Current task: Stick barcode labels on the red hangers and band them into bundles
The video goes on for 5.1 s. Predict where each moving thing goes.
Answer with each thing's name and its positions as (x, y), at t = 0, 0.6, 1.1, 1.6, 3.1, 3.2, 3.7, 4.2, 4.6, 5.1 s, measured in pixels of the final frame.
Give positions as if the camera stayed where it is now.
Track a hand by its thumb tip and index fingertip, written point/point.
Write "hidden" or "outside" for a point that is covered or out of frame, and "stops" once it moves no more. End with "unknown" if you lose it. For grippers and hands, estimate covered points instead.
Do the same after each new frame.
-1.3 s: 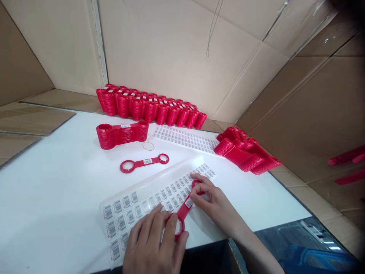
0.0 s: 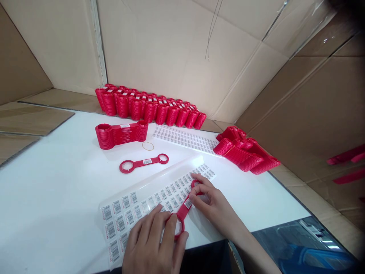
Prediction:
red double-ring hanger: (185, 207) (184, 207) (185, 204) (185, 206) (142, 163) stops
red double-ring hanger: hidden hidden hidden hidden (183, 217) (182, 219) (187, 205) stops
white barcode label: (188, 202) (187, 203) (187, 200) hidden (147, 161) stops
white barcode label: hidden hidden hidden hidden hidden hidden (195, 195) (190, 203) stops
left hand: (177, 227)/(176, 218) (177, 227)/(176, 218) (176, 227)/(176, 217) (179, 227)/(175, 207) (173, 227)/(174, 217) (172, 228)/(173, 220) (175, 225)/(177, 216) stops
right hand: (190, 195)/(190, 200) (187, 197)/(188, 199) (191, 185)/(191, 172) (193, 209)/(182, 204) (136, 199)/(133, 200) (138, 201)/(135, 204) (200, 184)/(198, 193) (192, 190)/(193, 201) (191, 193)/(191, 202) (192, 195)/(192, 204)

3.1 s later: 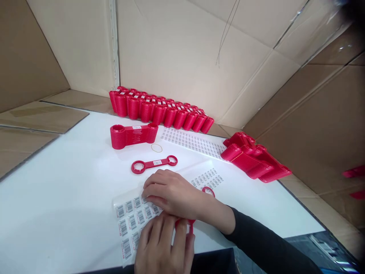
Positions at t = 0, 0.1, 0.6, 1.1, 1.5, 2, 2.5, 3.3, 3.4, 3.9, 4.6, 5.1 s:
red double-ring hanger: (192, 220) (191, 223) (196, 208) (196, 209) (196, 210) (196, 210) (196, 210) (197, 211) (198, 210) (164, 161) (151, 162) (154, 161)
white barcode label: hidden hidden (205, 199) (199, 207) (198, 208) (198, 207) (198, 208) (199, 208) (195, 204) (176, 185) (154, 162) (155, 162)
left hand: (183, 229)/(184, 220) (182, 230)/(183, 222) (185, 227)/(186, 218) (184, 228)/(186, 218) (185, 228)/(186, 219) (185, 229)/(186, 220) (185, 229)/(186, 226) (186, 230)/(187, 228) (185, 230)/(186, 222) (184, 231)/(183, 213) (149, 171)/(148, 160) (140, 168)/(141, 165)
right hand: (148, 198)/(144, 199) (150, 201)/(147, 203) (211, 189)/(208, 197) (202, 194)/(202, 205) (200, 196)/(200, 206) (201, 198)/(200, 208) (199, 199)/(201, 207) (201, 204)/(201, 182) (197, 221)/(187, 205) (163, 166)/(161, 163) (155, 170)/(148, 161) (169, 166)/(165, 166)

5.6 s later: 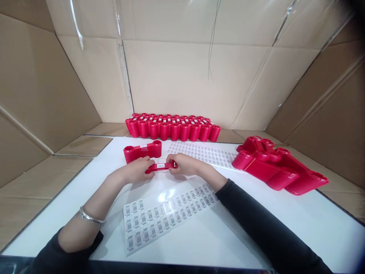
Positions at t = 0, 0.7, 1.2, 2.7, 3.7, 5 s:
red double-ring hanger: (160, 166) (140, 141) hidden hidden hidden hidden
thin rubber band: (162, 162) (162, 162) (162, 162) (167, 137) (162, 147) (159, 153)
white barcode label: (161, 165) (142, 141) (144, 144) (145, 146) (146, 146) (143, 147)
left hand: (153, 172)/(151, 173) (137, 146)/(137, 142) (136, 142)/(137, 145) (136, 143)/(136, 147) (139, 144)/(137, 148) (134, 143)/(134, 147)
right hand: (172, 170)/(169, 168) (153, 146)/(151, 146) (154, 148)/(150, 142) (167, 137)/(164, 129) (161, 153)/(160, 145) (160, 164)/(155, 150)

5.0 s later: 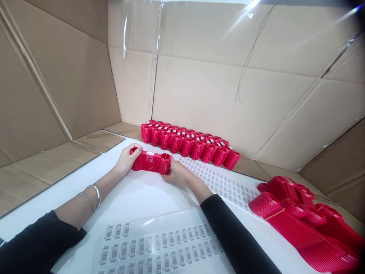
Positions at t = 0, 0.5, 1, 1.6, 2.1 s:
thin rubber band: (165, 164) (166, 162) (165, 161) (163, 156) (164, 157)
left hand: (143, 148)/(141, 152) (142, 148)/(141, 151) (141, 147)/(140, 151) (141, 146)/(141, 151) (133, 140)/(138, 141)
right hand: (163, 177)/(162, 160) (164, 174)/(162, 154) (161, 174)/(157, 158) (164, 169)/(160, 158) (159, 161)/(160, 152)

